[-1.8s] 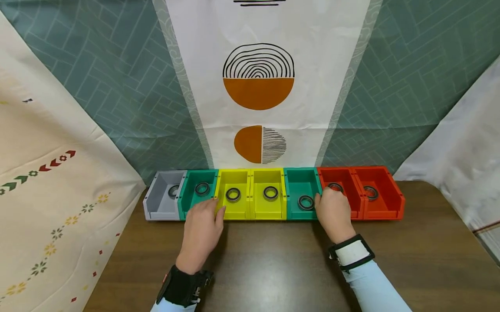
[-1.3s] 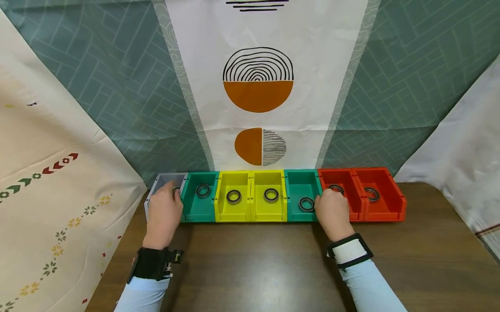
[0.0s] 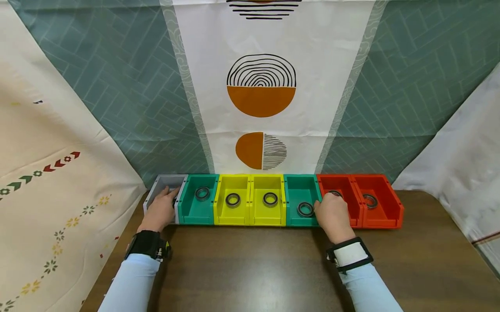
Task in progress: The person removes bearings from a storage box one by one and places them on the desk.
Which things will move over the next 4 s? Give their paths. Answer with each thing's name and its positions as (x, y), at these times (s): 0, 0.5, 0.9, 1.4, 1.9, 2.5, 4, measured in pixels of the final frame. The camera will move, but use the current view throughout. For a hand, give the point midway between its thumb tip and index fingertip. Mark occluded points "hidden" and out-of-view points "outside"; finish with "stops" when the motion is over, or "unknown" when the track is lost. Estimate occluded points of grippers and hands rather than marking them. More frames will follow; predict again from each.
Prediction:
black and silver ring bearing: (174, 194) (174, 193) (174, 194) (175, 196) (170, 202) (172, 200) (204, 236)
left hand: (170, 195) (173, 195) (172, 195) (171, 198) (169, 199) (172, 197) (204, 241)

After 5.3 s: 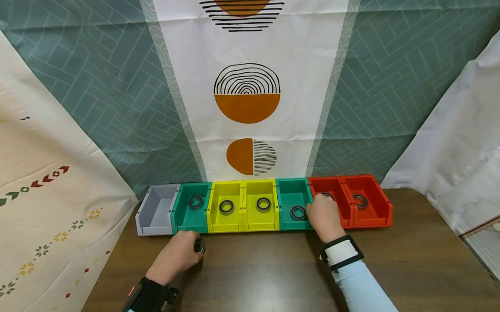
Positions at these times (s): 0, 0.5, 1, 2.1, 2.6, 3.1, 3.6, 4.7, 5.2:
left hand: (199, 253) (200, 241) (196, 200) (198, 203) (201, 204) (202, 208) (200, 210) (196, 199) (202, 200)

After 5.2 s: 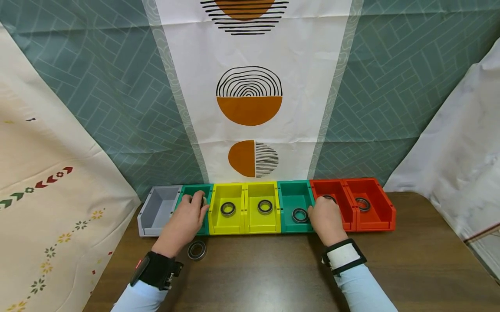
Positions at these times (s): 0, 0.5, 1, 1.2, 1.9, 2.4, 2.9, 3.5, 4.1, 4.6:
black and silver ring bearing: (200, 202) (207, 211) (216, 233) (218, 239) (222, 246) (222, 249) stops
left hand: (203, 202) (214, 210) (223, 234) (222, 239) (225, 247) (222, 252) (223, 253) (228, 221) (236, 205) (236, 201)

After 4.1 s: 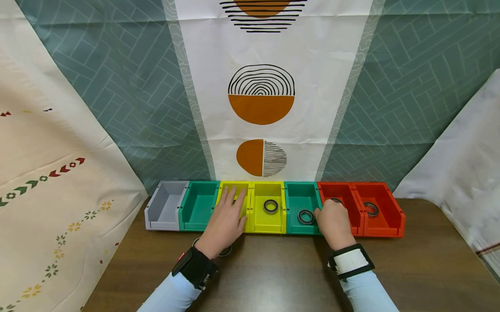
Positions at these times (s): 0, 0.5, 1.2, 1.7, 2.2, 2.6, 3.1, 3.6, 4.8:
left hand: (243, 203) (243, 200) (242, 205) (241, 206) (242, 211) (242, 215) (241, 216) (236, 208) (236, 201)

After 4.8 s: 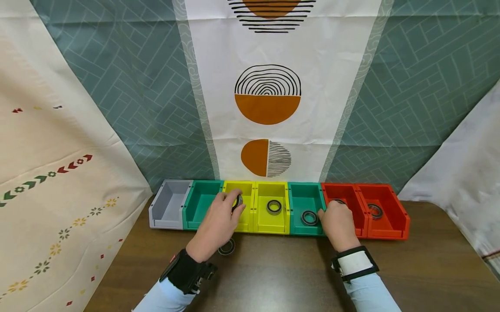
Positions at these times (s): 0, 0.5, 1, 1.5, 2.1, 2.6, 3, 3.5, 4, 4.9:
black and silver ring bearing: (236, 203) (242, 214) (250, 231) (253, 240) (254, 246) (254, 247) (254, 247) hidden hidden hidden
left hand: (241, 200) (247, 212) (257, 233) (257, 241) (256, 250) (255, 251) (256, 252) (262, 239) (279, 208) (282, 206)

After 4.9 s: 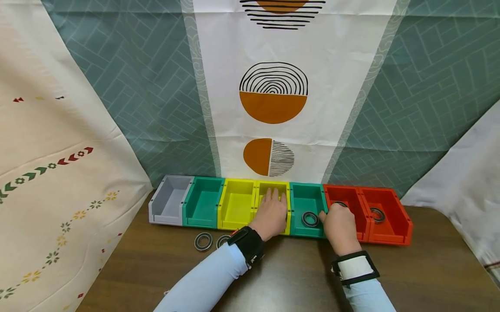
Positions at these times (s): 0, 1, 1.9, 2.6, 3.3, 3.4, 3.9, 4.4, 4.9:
black and silver ring bearing: hidden hidden hidden (269, 198) (272, 214) (274, 217) (278, 232) (280, 244) (279, 251)
left hand: (283, 206) (281, 213) (280, 213) (273, 199) (276, 214) (277, 217) (282, 237) (283, 249) (282, 256)

